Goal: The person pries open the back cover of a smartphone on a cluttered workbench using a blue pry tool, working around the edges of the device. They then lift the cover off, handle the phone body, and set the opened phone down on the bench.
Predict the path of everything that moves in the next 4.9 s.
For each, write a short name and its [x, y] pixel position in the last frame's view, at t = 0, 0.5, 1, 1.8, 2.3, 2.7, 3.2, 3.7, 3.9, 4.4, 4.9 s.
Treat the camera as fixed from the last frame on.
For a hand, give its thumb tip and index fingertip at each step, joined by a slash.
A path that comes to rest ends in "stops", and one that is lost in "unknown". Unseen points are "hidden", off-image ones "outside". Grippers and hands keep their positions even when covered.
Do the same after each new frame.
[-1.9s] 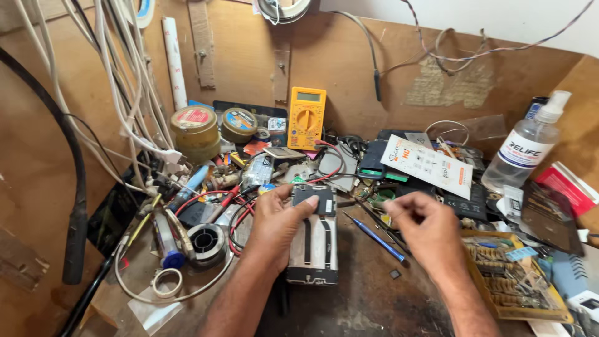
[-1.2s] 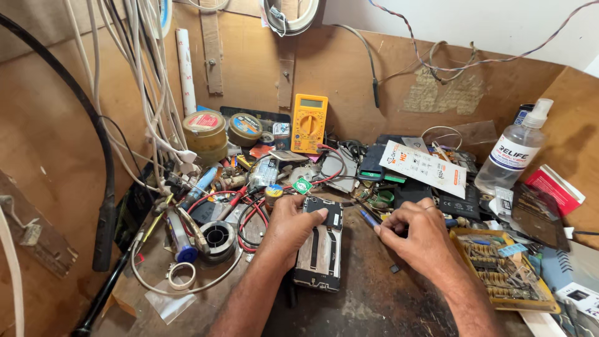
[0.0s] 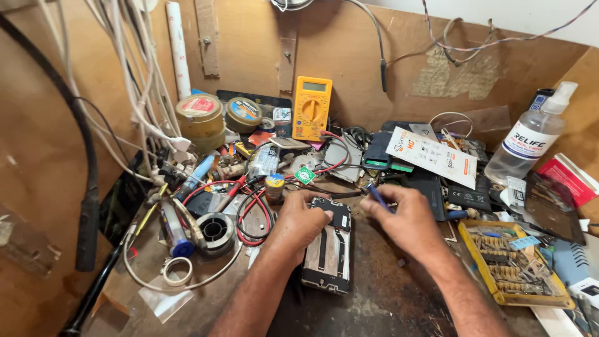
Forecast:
opened smartphone: [328, 245] [326, 249] [334, 253] [334, 258] stops
blue precision screwdriver: [382, 202] [370, 206] [379, 195] [368, 197] [367, 202] [365, 205] [366, 204] [371, 205] [370, 204] [368, 205] [380, 201]
left hand: [331, 213]/[331, 200] [330, 216]/[330, 200] [338, 220]/[332, 203] [341, 225]/[347, 212] stops
right hand: [368, 203]/[372, 200] [353, 212]/[363, 203] [362, 201]/[361, 205] [353, 204]/[355, 207] [352, 209]/[356, 213] [349, 213]/[354, 217] [350, 213]/[353, 214] [351, 215]/[355, 215] [350, 213]/[356, 214] [350, 213]/[357, 214] [359, 205]/[361, 206]

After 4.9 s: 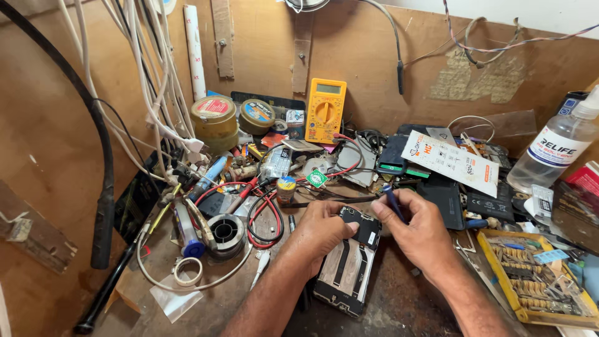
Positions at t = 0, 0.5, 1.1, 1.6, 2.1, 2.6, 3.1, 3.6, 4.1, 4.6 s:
blue precision screwdriver: [395, 205] [395, 205] [445, 181] [420, 191] [401, 199] [399, 202] [397, 203] [392, 200] [383, 189] [385, 191]
left hand: [355, 229]/[361, 218] [356, 228]/[361, 216] [357, 226]/[356, 212] [359, 229]/[354, 208] [358, 231]/[354, 210] [356, 232]/[354, 211] [357, 232]/[356, 212] [358, 232]/[353, 210] [359, 233]/[355, 214] [357, 231]/[343, 207]
right hand: [374, 208]/[376, 210] [373, 208]/[379, 212] [429, 184]/[415, 181] [425, 185]/[437, 172] [403, 195]/[417, 169] [399, 199]/[414, 174] [395, 199]/[407, 177] [377, 200]/[394, 187] [374, 195]/[384, 175] [370, 193]/[385, 176]

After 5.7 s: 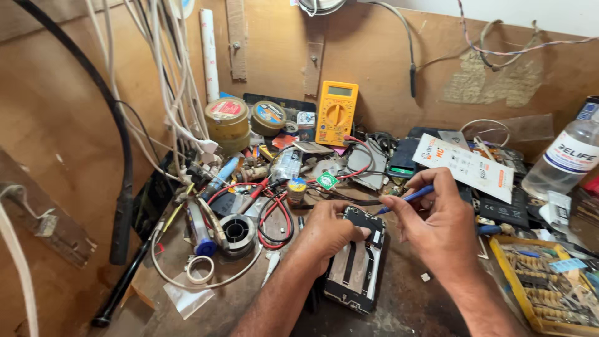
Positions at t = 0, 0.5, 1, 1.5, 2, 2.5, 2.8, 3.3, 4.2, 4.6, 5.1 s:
left hand: [367, 234]/[366, 217] [367, 234]/[365, 214] [368, 234]/[365, 214] [369, 234]/[364, 212] [367, 235]/[361, 214] [368, 235]/[362, 214] [368, 236]/[362, 215] [368, 237]/[362, 214] [369, 220]/[374, 216] stops
right hand: [391, 202]/[408, 190] [385, 204]/[399, 184] [387, 202]/[404, 186] [383, 203]/[399, 180] [384, 204]/[401, 186] [387, 206]/[410, 190] [385, 204]/[400, 187] [388, 205]/[407, 188] [405, 194]/[422, 177] [399, 197]/[413, 179] [395, 200]/[407, 182]

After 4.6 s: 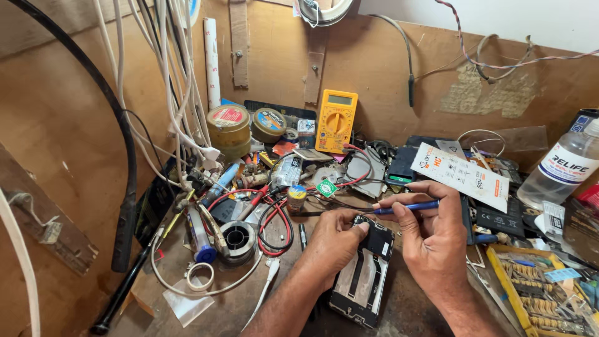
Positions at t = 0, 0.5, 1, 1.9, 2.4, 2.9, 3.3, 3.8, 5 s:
blue precision screwdriver: [401, 208] [397, 209] [393, 209] [381, 196] [382, 195] [385, 196] stops
right hand: [398, 205]/[412, 187] [394, 208]/[407, 190] [385, 208]/[402, 198] [370, 195]/[387, 182] [370, 200]/[383, 180] [374, 201]/[386, 181] [375, 203]/[387, 183] [373, 202]/[389, 182] [370, 199]/[390, 183]

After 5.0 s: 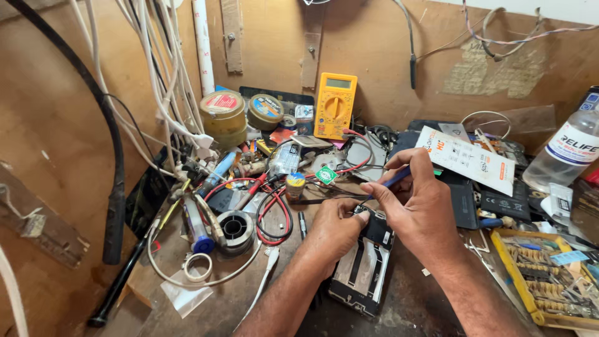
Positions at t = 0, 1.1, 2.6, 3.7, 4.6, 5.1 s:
opened smartphone: [362, 260] [333, 227] [337, 237] [345, 238] [355, 248] [356, 247]
blue precision screwdriver: [386, 184] [422, 182] [400, 203] [395, 216] [375, 218] [382, 208]
left hand: [369, 215]/[372, 210] [323, 181]/[331, 179] [335, 195]/[336, 192] [338, 198]/[343, 195] [347, 209]/[354, 212] [348, 209]/[355, 209]
right hand: [371, 184]/[391, 167] [409, 184]/[413, 187] [396, 208]/[399, 202] [377, 220]/[383, 210] [360, 223]/[369, 213] [367, 212]/[374, 210]

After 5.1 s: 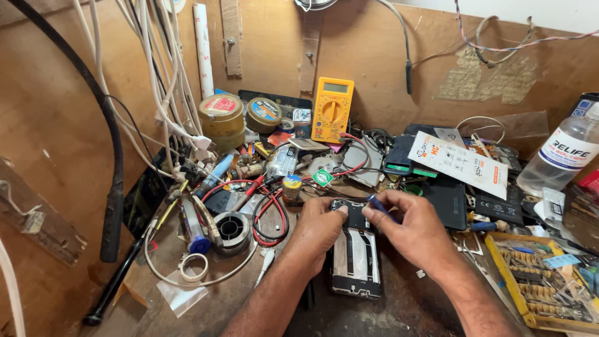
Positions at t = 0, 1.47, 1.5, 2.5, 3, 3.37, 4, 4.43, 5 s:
opened smartphone: [356, 247] [340, 241] [339, 241] [352, 243] stops
blue precision screwdriver: [382, 209] [390, 222] [391, 220] [393, 205] [372, 219] [384, 212] [414, 179] [397, 194] [390, 199]
left hand: [348, 209]/[355, 210] [329, 202]/[326, 197] [329, 202]/[326, 197] [345, 212]/[346, 203] [349, 214]/[346, 205] [347, 215]/[345, 204] [350, 222]/[343, 201] [350, 224]/[349, 204] [351, 223]/[347, 203]
right hand: [367, 213]/[373, 211] [378, 226]/[381, 213] [378, 225]/[380, 212] [376, 209]/[382, 201] [358, 222]/[366, 213] [366, 215]/[370, 211] [398, 185]/[398, 178] [403, 188]/[414, 172] [393, 191]/[404, 172]

